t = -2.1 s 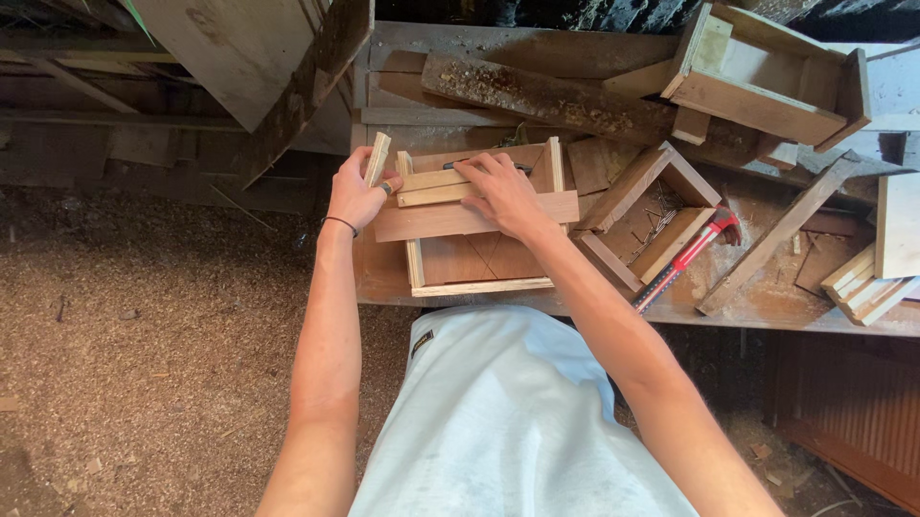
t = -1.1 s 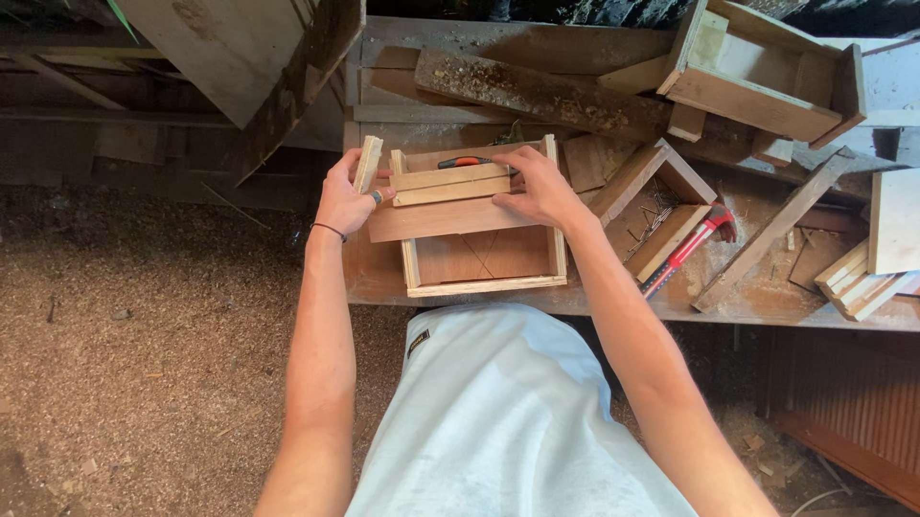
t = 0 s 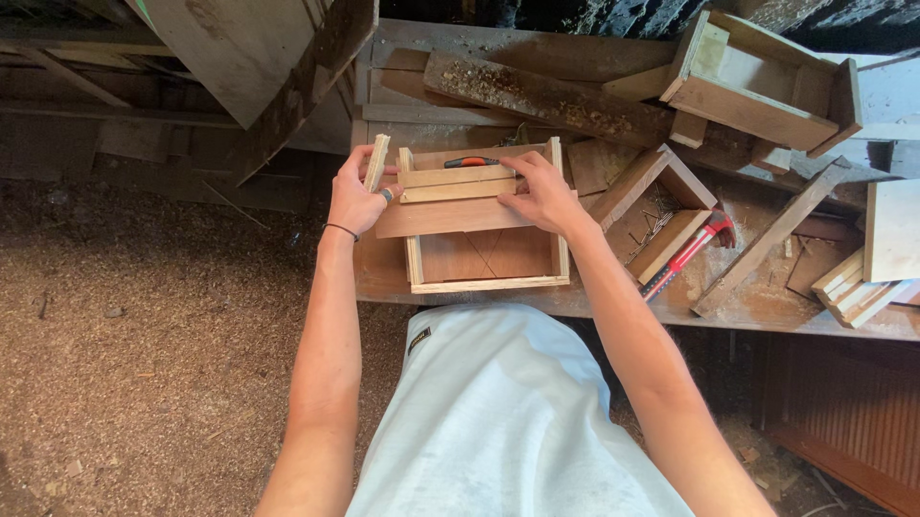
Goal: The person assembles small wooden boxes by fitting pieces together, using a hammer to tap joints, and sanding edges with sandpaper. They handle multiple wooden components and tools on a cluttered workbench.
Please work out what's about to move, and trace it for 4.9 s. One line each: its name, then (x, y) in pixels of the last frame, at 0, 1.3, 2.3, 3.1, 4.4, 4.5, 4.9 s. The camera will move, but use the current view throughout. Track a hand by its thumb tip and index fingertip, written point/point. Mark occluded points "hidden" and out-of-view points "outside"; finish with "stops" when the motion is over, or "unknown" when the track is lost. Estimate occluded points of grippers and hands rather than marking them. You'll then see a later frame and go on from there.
short plywood block: (377, 162) (342, 184) (283, 126) (357, 131) (458, 89) (480, 83) (625, 70)
pair of narrow wood strips: (459, 184) (425, 134) (393, 23) (439, 68) (540, 25) (565, 14) (728, 26)
large shallow wooden box: (484, 227) (483, 207) (505, 141) (565, 79) (585, 76) (612, 74) (801, 65)
flat reddish wooden slat: (476, 215) (477, 200) (490, 135) (549, 48) (582, 39) (614, 32) (836, 18)
orange and black pliers: (477, 162) (490, 157) (522, 85) (613, 63) (639, 41) (669, 35) (856, 91)
left hand: (399, 191)/(384, 150) (372, 187)/(357, 153) (330, 127)/(298, 81) (392, 130)/(369, 95) (493, 89)/(474, 56) (516, 87)/(499, 52) (659, 92)/(652, 47)
right hand: (501, 200)/(501, 160) (482, 231)/(486, 176) (499, 160)/(510, 117) (540, 87)/(585, 58) (577, 80)/(616, 28) (616, 84)/(655, 29) (776, 82)/(861, 56)

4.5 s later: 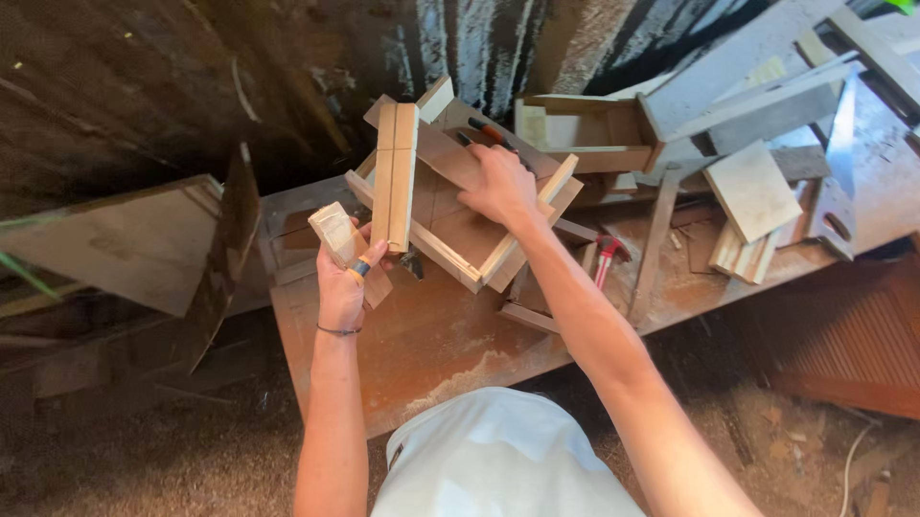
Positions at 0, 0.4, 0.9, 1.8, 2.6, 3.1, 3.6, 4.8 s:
short plywood block: (349, 253) (446, 199) (506, 181) (529, 256) (535, 294) (555, 310) (568, 283) (568, 283)
pair of narrow wood strips: (394, 177) (517, 141) (575, 136) (609, 230) (625, 306) (619, 351) (614, 355) (780, 249)
large shallow wooden box: (463, 187) (592, 134) (611, 145) (586, 153) stops
flat reddish wooden slat: (448, 158) (598, 98) (630, 117) (605, 149) stops
orange and black pliers: (492, 142) (644, 134) (657, 169) (632, 184) stops
hand saw: (838, 169) (838, 169) (838, 169) (838, 169) (838, 169) (838, 169) (838, 169) (839, 199)
left hand: (379, 244)/(357, 220) (492, 204)/(472, 172) (555, 194)/(534, 159) (576, 282)/(565, 245) (561, 327)/(562, 297) (553, 334)/(574, 309) (603, 349)/(607, 336) (781, 254)/(770, 244)
right hand: (466, 197)/(475, 149) (577, 157)/(622, 121) (601, 161)/(645, 142) (689, 238)/(687, 239) (629, 315)/(625, 308) (620, 363)/(617, 350) (622, 370)/(616, 358) (801, 271)/(813, 255)

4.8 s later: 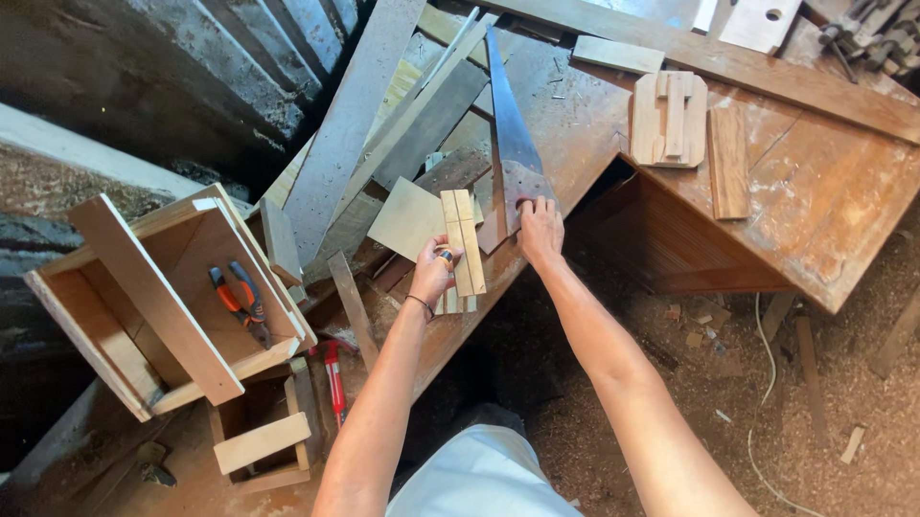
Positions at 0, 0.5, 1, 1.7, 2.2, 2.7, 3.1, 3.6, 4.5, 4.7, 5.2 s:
pair of narrow wood strips: (463, 243) (424, 238) (193, 444) outside outside outside (197, 465) (205, 463) outside outside outside
hand saw: (515, 144) (509, 120) (249, 325) outside outside outside stops
red claw hammer: (335, 382) (335, 382) (335, 382) (335, 382) (335, 382) (335, 382) (335, 382) (323, 374) outside outside outside
left hand: (460, 250)/(456, 240) (414, 246)/(417, 236) (228, 465)/(193, 458) outside outside outside (205, 465)/(217, 447) (212, 459)/(225, 440) outside outside outside
right hand: (524, 230)/(524, 210) (499, 198)/(505, 212) (338, 422)/(361, 402) outside outside outside (327, 397)/(314, 379) (309, 407)/(311, 393) outside outside outside

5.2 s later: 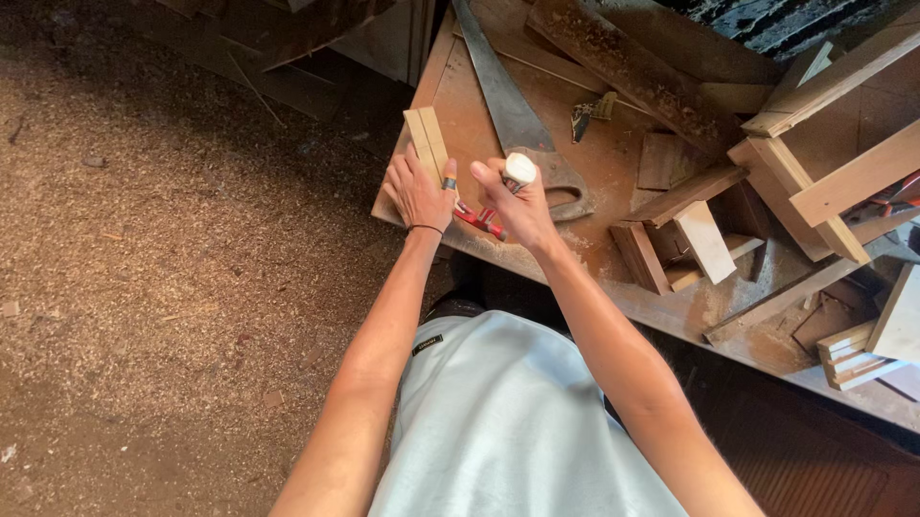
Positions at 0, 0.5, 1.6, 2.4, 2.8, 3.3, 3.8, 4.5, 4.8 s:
pair of narrow wood strips: (430, 158) (454, 148) (475, 152) (474, 151) (467, 150) (470, 145) (474, 157) (463, 180) (465, 181)
red claw hammer: (497, 201) (513, 186) (555, 207) (582, 188) (572, 196) (576, 213) (580, 241) (610, 230) (599, 207)
left hand: (454, 162)/(410, 144) (469, 151)/(442, 116) (486, 154)/(462, 114) (490, 161)/(461, 105) (488, 161)/(451, 109) (487, 144)/(450, 103) (481, 142)/(443, 113) (499, 164)/(481, 180) (496, 170)/(489, 180)
right hand: (475, 165)/(493, 194) (498, 163)/(520, 194) (549, 223)/(570, 228) (597, 174)/(611, 193) (576, 178)/(582, 203) (577, 234)/(592, 245) (593, 269)/(600, 282) (685, 228)/(635, 252) (623, 223)/(632, 198)

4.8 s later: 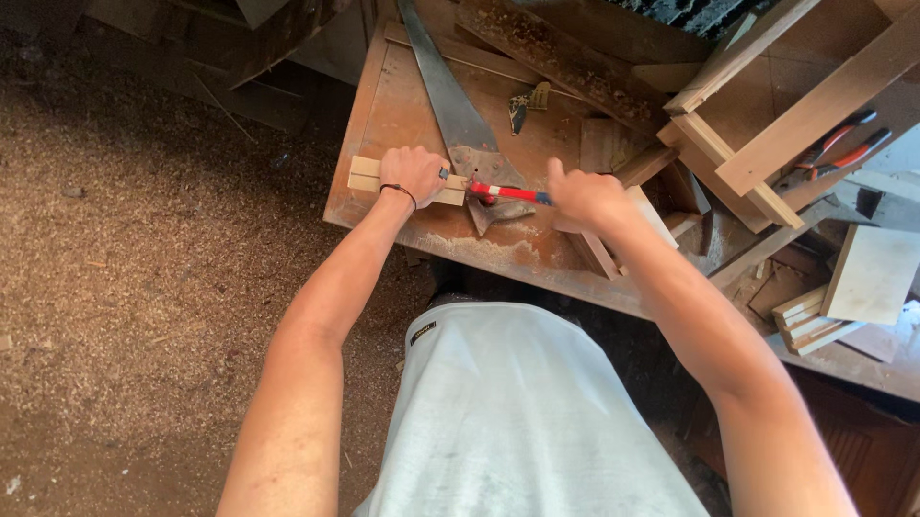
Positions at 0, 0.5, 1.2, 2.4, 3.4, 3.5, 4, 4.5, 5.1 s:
red claw hammer: (535, 197) (542, 191) (544, 201) (551, 175) (511, 188) (501, 189) (491, 211) (484, 229) (495, 188)
left hand: (438, 169)/(432, 179) (433, 175)/(427, 180) (445, 171)/(434, 182) (450, 161)/(434, 178) (428, 183)/(423, 184) (428, 181)/(421, 184) (422, 173)/(425, 191) (427, 185)/(429, 198) (425, 159)/(416, 171)
right hand: (558, 212)/(565, 186) (521, 204)/(558, 201) (528, 211)/(559, 206) (533, 192)/(566, 182) (490, 197)/(525, 206) (484, 196)/(515, 210) (476, 217)/(495, 237) (473, 233)/(500, 261) (475, 193)/(494, 194)

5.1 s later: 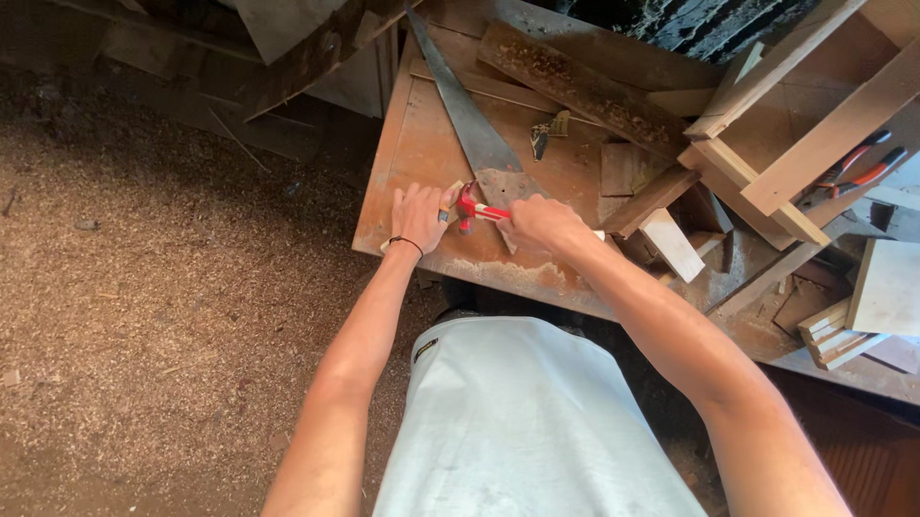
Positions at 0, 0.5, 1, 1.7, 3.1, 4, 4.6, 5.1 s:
pair of narrow wood strips: (425, 215) (427, 219) (424, 220) (413, 212) (403, 208) (424, 209) (429, 211) (427, 231)
red claw hammer: (517, 218) (515, 199) (518, 220) (512, 206) (489, 164) (531, 185) (546, 210) (556, 230)
left hand: (448, 191)/(439, 202) (448, 183)/(425, 156) (439, 179)/(420, 146) (437, 175)/(427, 145) (436, 178)/(429, 187) (457, 174)/(426, 143) (455, 166)/(419, 138) (444, 169)/(422, 145)
right hand: (499, 224)/(516, 223) (514, 201)/(517, 203) (499, 222)/(519, 227) (513, 210)/(511, 208) (476, 206)/(489, 191) (548, 188)/(550, 189) (569, 220)/(570, 222) (563, 233)/(581, 221)

